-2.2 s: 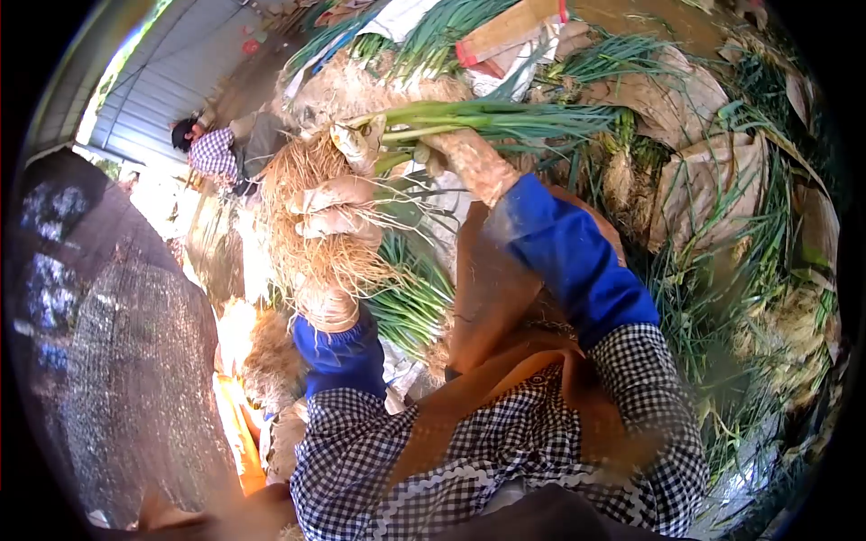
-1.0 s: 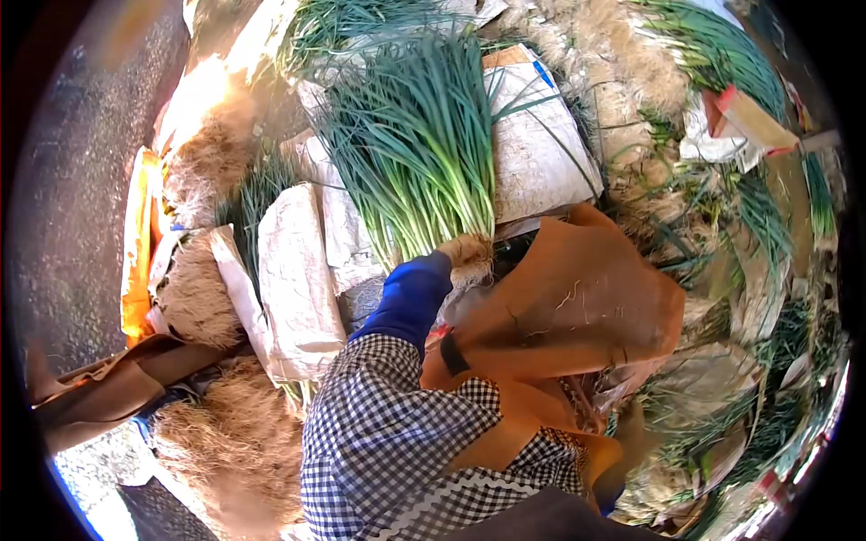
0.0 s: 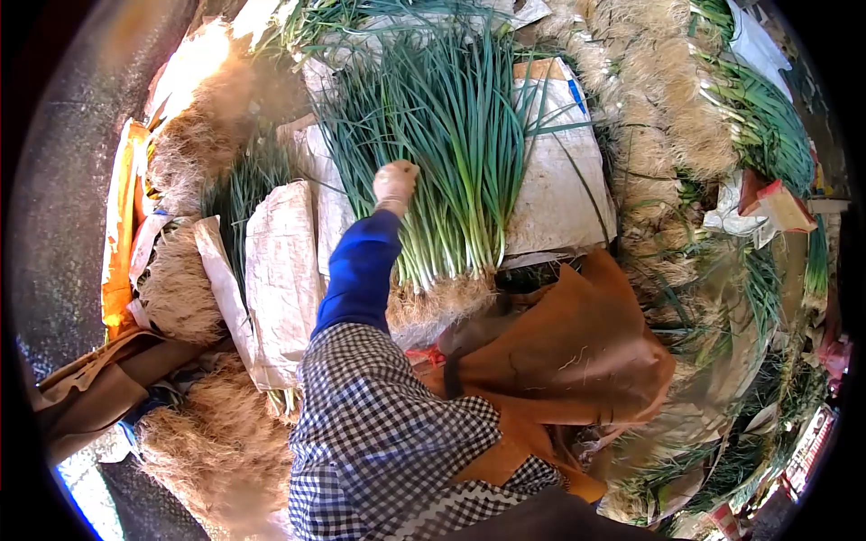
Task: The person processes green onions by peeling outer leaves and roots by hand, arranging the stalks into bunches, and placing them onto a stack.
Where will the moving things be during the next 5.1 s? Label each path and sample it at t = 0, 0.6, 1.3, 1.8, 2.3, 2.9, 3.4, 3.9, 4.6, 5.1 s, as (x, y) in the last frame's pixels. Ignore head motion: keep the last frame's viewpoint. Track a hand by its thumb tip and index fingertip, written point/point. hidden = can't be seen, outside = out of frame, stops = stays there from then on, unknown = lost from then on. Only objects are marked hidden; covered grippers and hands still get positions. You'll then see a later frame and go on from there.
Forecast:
large bundle of unpeeled green onions: (751, 115) (751, 115) (751, 115) (751, 115) (751, 115) (751, 115) (751, 115) (749, 131) (775, 353) (733, 438)
left hand: (417, 167)/(410, 169) (393, 256)/(394, 240) (416, 204)/(431, 193) (424, 183)/(417, 171) (319, 204)/(320, 185) (516, 273)/(509, 265) (712, 117)/(689, 85) (681, 81)/(673, 57) (731, 395)/(750, 387) (671, 469)/(670, 475)
right hand: (603, 435)/(597, 434) (620, 433)/(614, 430) (434, 219)/(439, 200) (474, 192)/(487, 185) (594, 222)/(596, 209) (693, 375)/(694, 369) (743, 281)/(746, 262) (747, 166)/(726, 155) (717, 405)/(718, 384) (660, 442)/(657, 427)

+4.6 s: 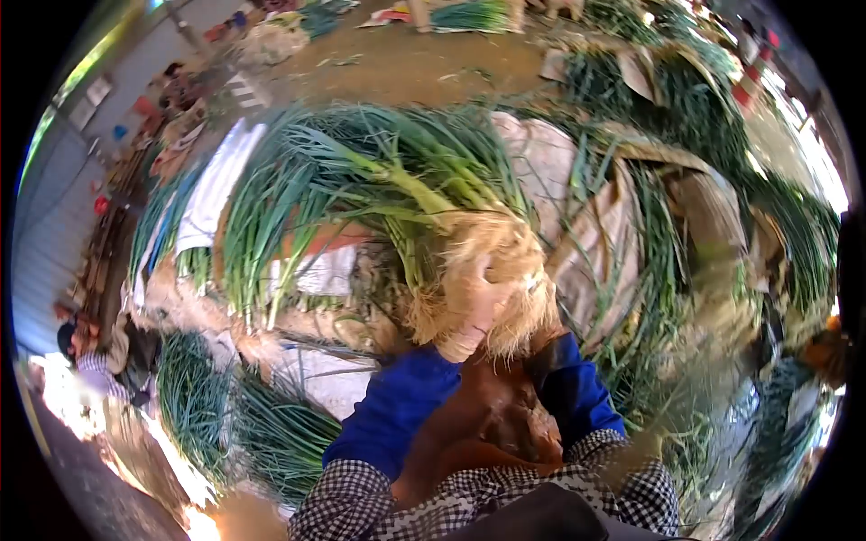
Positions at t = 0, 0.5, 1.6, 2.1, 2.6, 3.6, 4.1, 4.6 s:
large bundle of unpeeled green onions: (440, 196) (589, 228) (563, 288) stops
small bunch of green onions: hidden hidden hidden hidden hidden (618, 361) (590, 365) (584, 362)
left hand: (505, 275)/(491, 240) (630, 336)/(647, 325) (570, 396)/(582, 389) (602, 396)/(610, 388) (593, 408)/(601, 393) (571, 423)/(581, 405) (554, 432)/(563, 430) (547, 412)/(559, 428)
right hand: (533, 279)/(507, 275) (579, 360)/(566, 352) (673, 369)/(665, 356) (651, 328)/(656, 321) (677, 335)/(672, 329) (640, 432)/(633, 429) (592, 374)/(583, 379) (580, 445)/(579, 441)

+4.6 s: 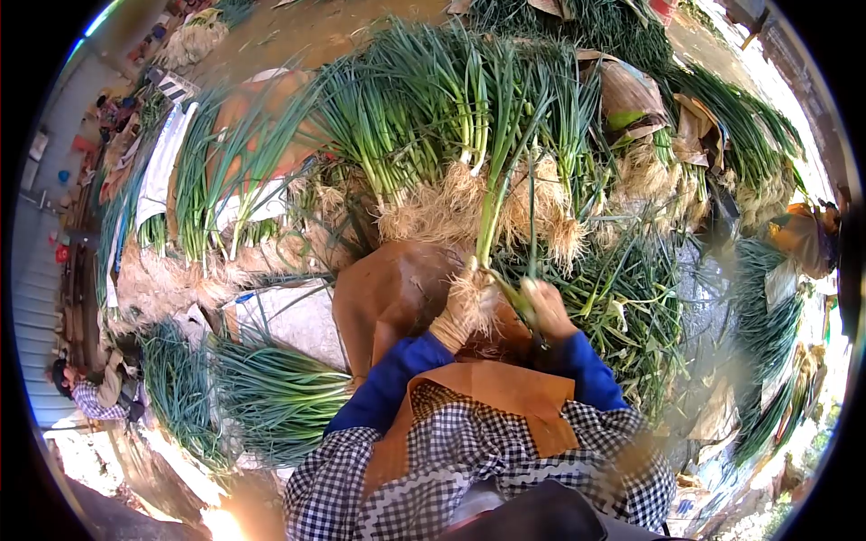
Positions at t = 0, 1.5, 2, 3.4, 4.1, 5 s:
small bunch of green onions: (492, 203) (502, 202) (470, 181) (446, 199) (452, 206) (444, 211)
left hand: (472, 262)/(487, 274) (489, 261)/(491, 256) (473, 267)/(481, 262) (491, 262)/(485, 255) (482, 267)/(478, 258) (463, 273)/(478, 269)
right hand: (519, 293)/(519, 294) (544, 291)/(549, 270) (518, 248)/(521, 254) (529, 242)/(539, 238) (557, 299)/(556, 304) (556, 329)/(559, 323)

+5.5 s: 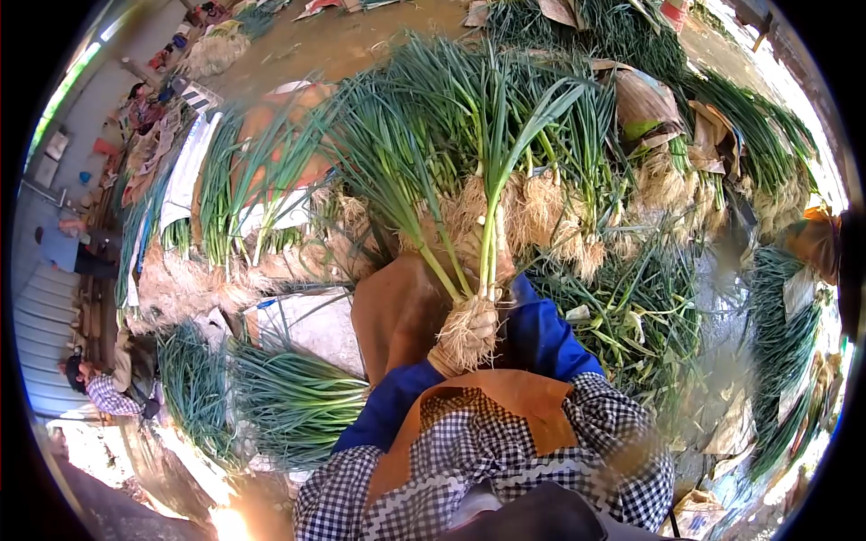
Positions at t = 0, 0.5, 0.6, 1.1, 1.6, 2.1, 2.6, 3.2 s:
small bunch of green onions: (457, 230) (451, 225) (455, 227) (457, 222) (415, 185) (481, 236) (476, 233) (468, 229)
left hand: (474, 298)/(493, 300) (461, 283)/(485, 284) (465, 283)/(489, 285) (478, 287)/(483, 292) (471, 261)/(473, 245) (526, 304)/(529, 298) (510, 295)/(517, 298) (499, 291)/(506, 288)
right hand: (491, 243)/(485, 238) (544, 321)/(552, 320) (555, 315)/(563, 311) (506, 341)/(513, 342) (564, 171)/(571, 175) (526, 277)/(524, 272) (537, 238)/(516, 246) (525, 267)/(519, 270)

